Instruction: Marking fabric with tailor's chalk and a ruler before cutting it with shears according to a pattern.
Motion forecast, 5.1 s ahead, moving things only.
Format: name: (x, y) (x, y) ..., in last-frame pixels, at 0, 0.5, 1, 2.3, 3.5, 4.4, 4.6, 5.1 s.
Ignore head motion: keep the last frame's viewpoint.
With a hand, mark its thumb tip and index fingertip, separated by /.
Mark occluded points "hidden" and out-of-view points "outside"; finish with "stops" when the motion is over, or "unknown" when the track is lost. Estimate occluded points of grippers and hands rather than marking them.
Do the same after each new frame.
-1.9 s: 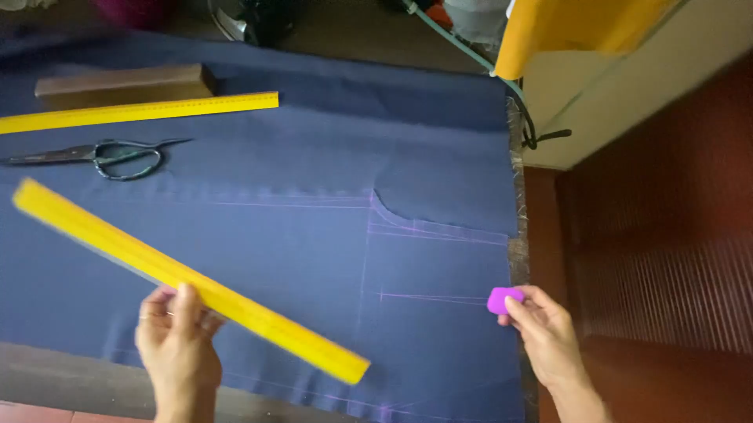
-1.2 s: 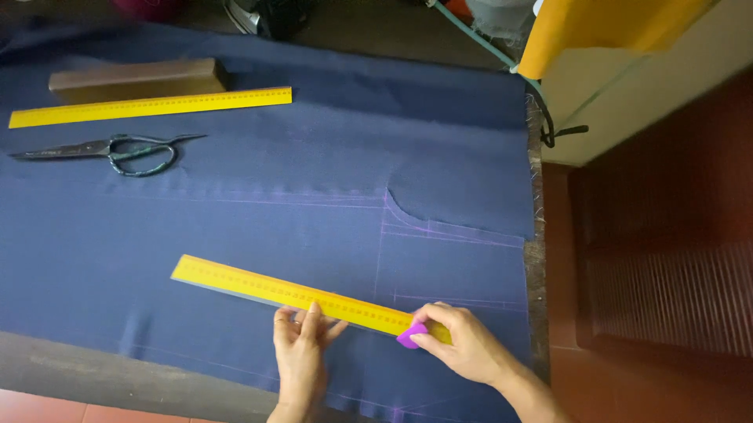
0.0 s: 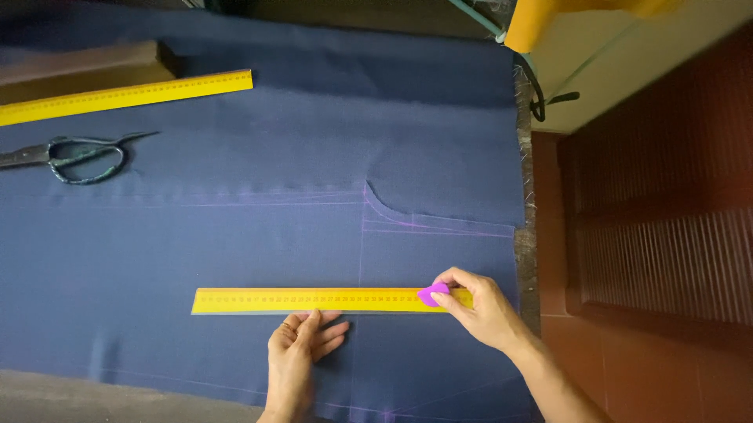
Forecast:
shorter yellow ruler with grey edge: (333, 301) (333, 300) (334, 299) (357, 291) stops
long yellow ruler: (106, 100) (106, 100) (106, 100) (94, 99) (291, 305) (418, 345) stops
purple tailor's chalk: (434, 295) (432, 293) (433, 293) (403, 282) (475, 277) (478, 168) (453, 179) (429, 205)
left hand: (315, 311)/(324, 312) (313, 313)/(323, 313) (313, 312)/(322, 315) (118, 111)/(130, 100) (335, 319)/(293, 297) (420, 342)/(395, 316) (417, 351)/(396, 326) (419, 352)/(398, 328)
right hand: (432, 299)/(429, 297) (431, 298)/(430, 295) (432, 297)/(431, 295) (399, 285)/(399, 285) (478, 286)/(476, 280) (480, 170)/(478, 163) (457, 182)/(453, 178) (434, 209)/(431, 202)

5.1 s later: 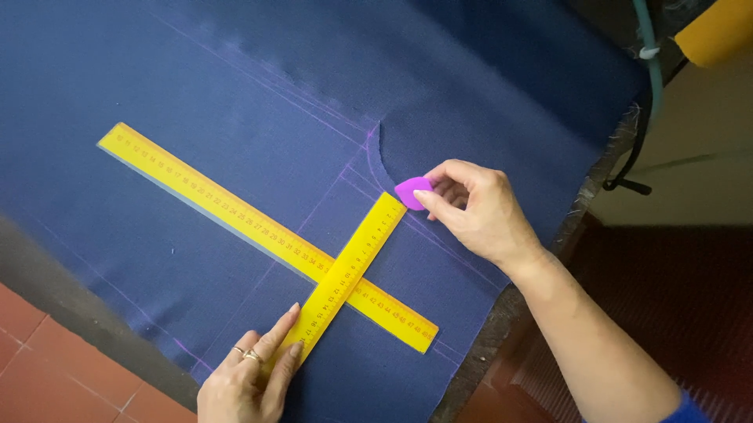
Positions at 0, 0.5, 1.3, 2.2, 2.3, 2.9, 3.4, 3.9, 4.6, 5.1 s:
long yellow ruler: (294, 343) (296, 341) (296, 340) (288, 347) (290, 346) (175, 206) (503, 323) (516, 327) (512, 318) (530, 314)
purple tailor's chalk: (413, 193) (414, 192) (412, 196) (409, 197) (410, 196) (451, 345) (555, 363) (567, 361) (560, 348) (563, 345)
large navy fabric remnant: (353, 35) (353, 35) (353, 35) (353, 35) (353, 35) (353, 35) (353, 35) (330, 20) outside outside
left hand: (297, 350)/(292, 308) (298, 350)/(293, 308) (302, 349)/(293, 306) (299, 350)/(294, 310) (302, 350)/(295, 310) (149, 197)/(106, 196) (419, 305)/(414, 287) (474, 251)/(474, 241) (568, 116)/(673, 65) (404, 258)/(417, 224)
right hand: (416, 202)/(418, 192) (412, 202)/(414, 191) (410, 205)/(412, 196) (404, 208)/(406, 196) (403, 208)/(404, 194) (454, 345)/(443, 352) (564, 366)/(553, 362) (575, 364)/(571, 365) (569, 352)/(563, 355) (573, 350)/(566, 350)

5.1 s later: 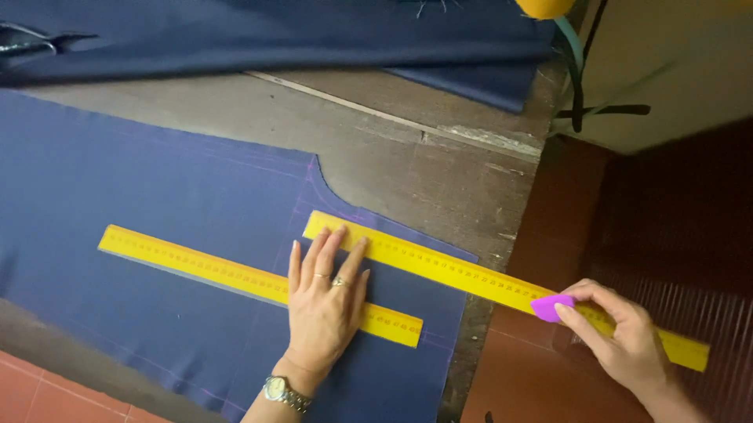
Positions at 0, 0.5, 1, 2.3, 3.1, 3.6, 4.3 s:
long yellow ruler: (500, 289) (502, 286) (499, 286) (492, 281) (484, 281) (484, 281) (492, 303)
purple tailor's chalk: (552, 308) (556, 306) (554, 307) (553, 304) (369, 208) (370, 216) (550, 314)
left hand: (365, 271)/(363, 238) (366, 275)/(367, 238) (366, 275)/(367, 238) (372, 276)/(376, 239) (372, 274)/(376, 240) (419, 315)/(423, 252) (412, 313)/(406, 253)
right hand: (562, 310)/(557, 311) (566, 308)/(557, 307) (564, 307)/(557, 307) (564, 304)/(562, 309) (366, 210)/(374, 211) (367, 218)/(378, 219) (554, 313)/(546, 312)

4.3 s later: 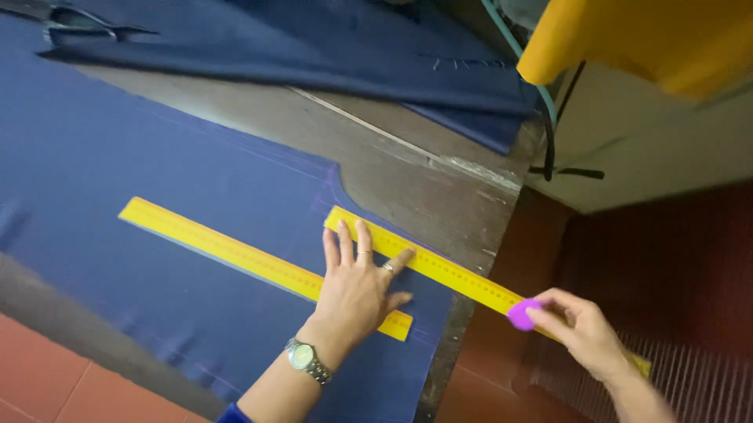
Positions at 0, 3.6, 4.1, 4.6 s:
long yellow ruler: (482, 291) hidden (429, 154) (429, 154)
purple tailor's chalk: (525, 314) hidden hidden (148, 240)
left hand: (413, 296)/(413, 244) outside outside outside

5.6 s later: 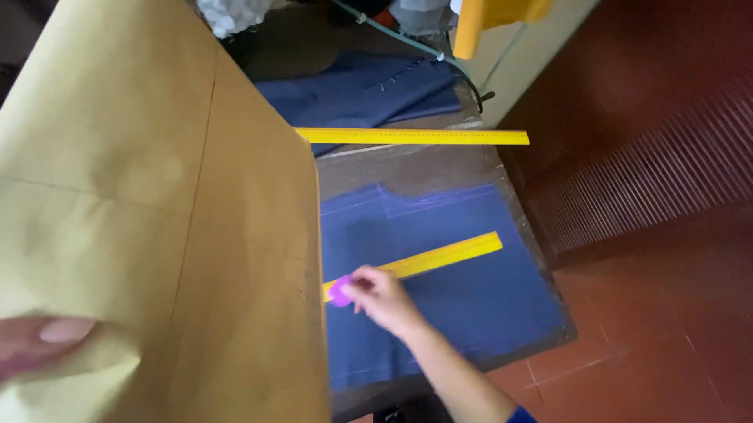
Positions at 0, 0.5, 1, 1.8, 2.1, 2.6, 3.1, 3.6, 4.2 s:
purple tailor's chalk: (341, 291) (379, 206) (409, 137) stops
tan paper pattern piece: (217, 290) (368, 221) (348, 281) (360, 216) (340, 250) (304, 295) (298, 312) (339, 300) (346, 287)
right hand: (346, 285)/(347, 285) (436, 135)/(428, 141) (420, 136)/(430, 138) (450, 205)/(404, 212) (487, 198)/(432, 197) (479, 281)/(439, 248) (444, 223)/(445, 221) (456, 223)/(457, 222) (465, 217)/(467, 221)

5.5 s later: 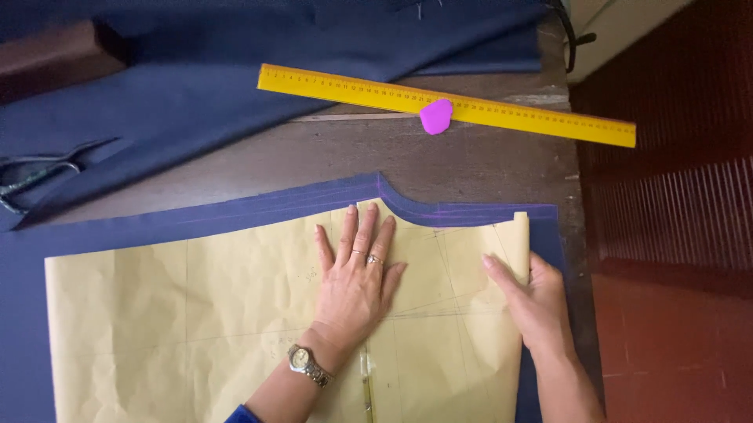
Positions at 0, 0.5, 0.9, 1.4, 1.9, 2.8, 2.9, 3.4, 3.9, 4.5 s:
left hand: (404, 264)/(391, 218) (400, 268)/(394, 220) (392, 276)/(396, 216) (394, 272)/(393, 216) (394, 272)/(392, 216) (401, 271)/(394, 216) (405, 272)/(395, 216) (414, 276)/(416, 229) stops

